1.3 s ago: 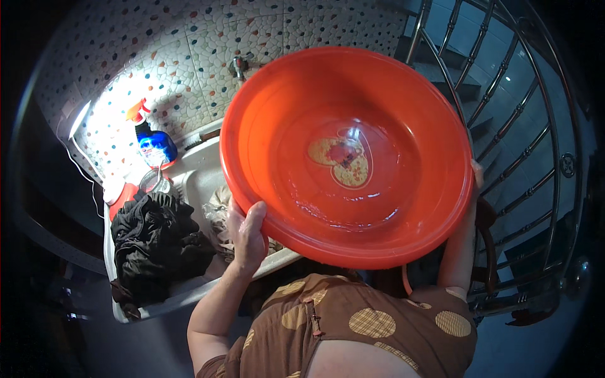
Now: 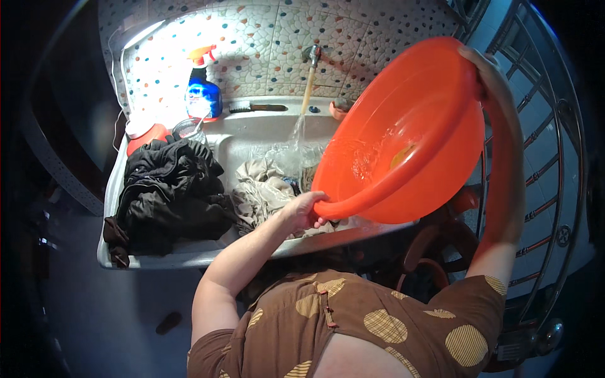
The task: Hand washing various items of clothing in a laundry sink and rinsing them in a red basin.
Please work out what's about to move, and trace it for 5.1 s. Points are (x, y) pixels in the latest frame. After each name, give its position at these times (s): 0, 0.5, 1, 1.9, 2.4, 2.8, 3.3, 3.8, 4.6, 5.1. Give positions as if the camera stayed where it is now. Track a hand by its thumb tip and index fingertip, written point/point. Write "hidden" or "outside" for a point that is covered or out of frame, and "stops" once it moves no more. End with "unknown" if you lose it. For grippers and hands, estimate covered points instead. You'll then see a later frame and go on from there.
large red plastic basin: (402, 132) (355, 137) (333, 131) (429, 156) (429, 175) (434, 176) (429, 162) (451, 145) (437, 148) (441, 150)
left hand: (330, 195)/(337, 204) (337, 209)/(340, 211) (324, 209)/(328, 210) (326, 195)/(332, 200) (341, 178)/(340, 173) (343, 177)/(340, 171) (296, 175)/(295, 176) (272, 178)/(271, 178) (266, 178)/(267, 182) (267, 181)/(267, 184)
right hand: (473, 54)/(471, 70) (327, 24)/(341, 22) (306, 10)/(325, 27) (485, 90)/(476, 93) (479, 191)/(471, 190) (466, 218)/(449, 219) (465, 225)/(461, 217) (464, 203)/(465, 200) (435, 189)/(436, 189) (437, 191)/(438, 189)

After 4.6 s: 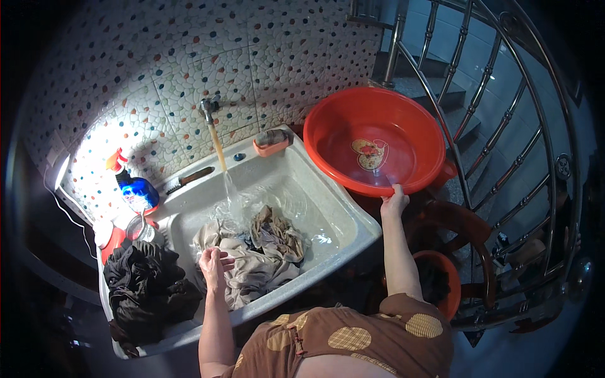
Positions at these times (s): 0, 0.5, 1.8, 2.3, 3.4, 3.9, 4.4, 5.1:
left hand: (215, 248)/(219, 249) (217, 249)/(221, 251) (218, 251)/(221, 252) (217, 251)/(220, 253) (227, 252)/(230, 253) (245, 249)/(247, 252) (263, 273)/(243, 250) (246, 277)/(237, 262)
right hand: (394, 184)/(396, 182) (397, 185)/(398, 182) (400, 186)/(403, 181) (398, 186)/(400, 183) (349, 44)/(404, 10) (272, 232)/(265, 228) (280, 253)/(276, 230) (280, 247)/(280, 227)

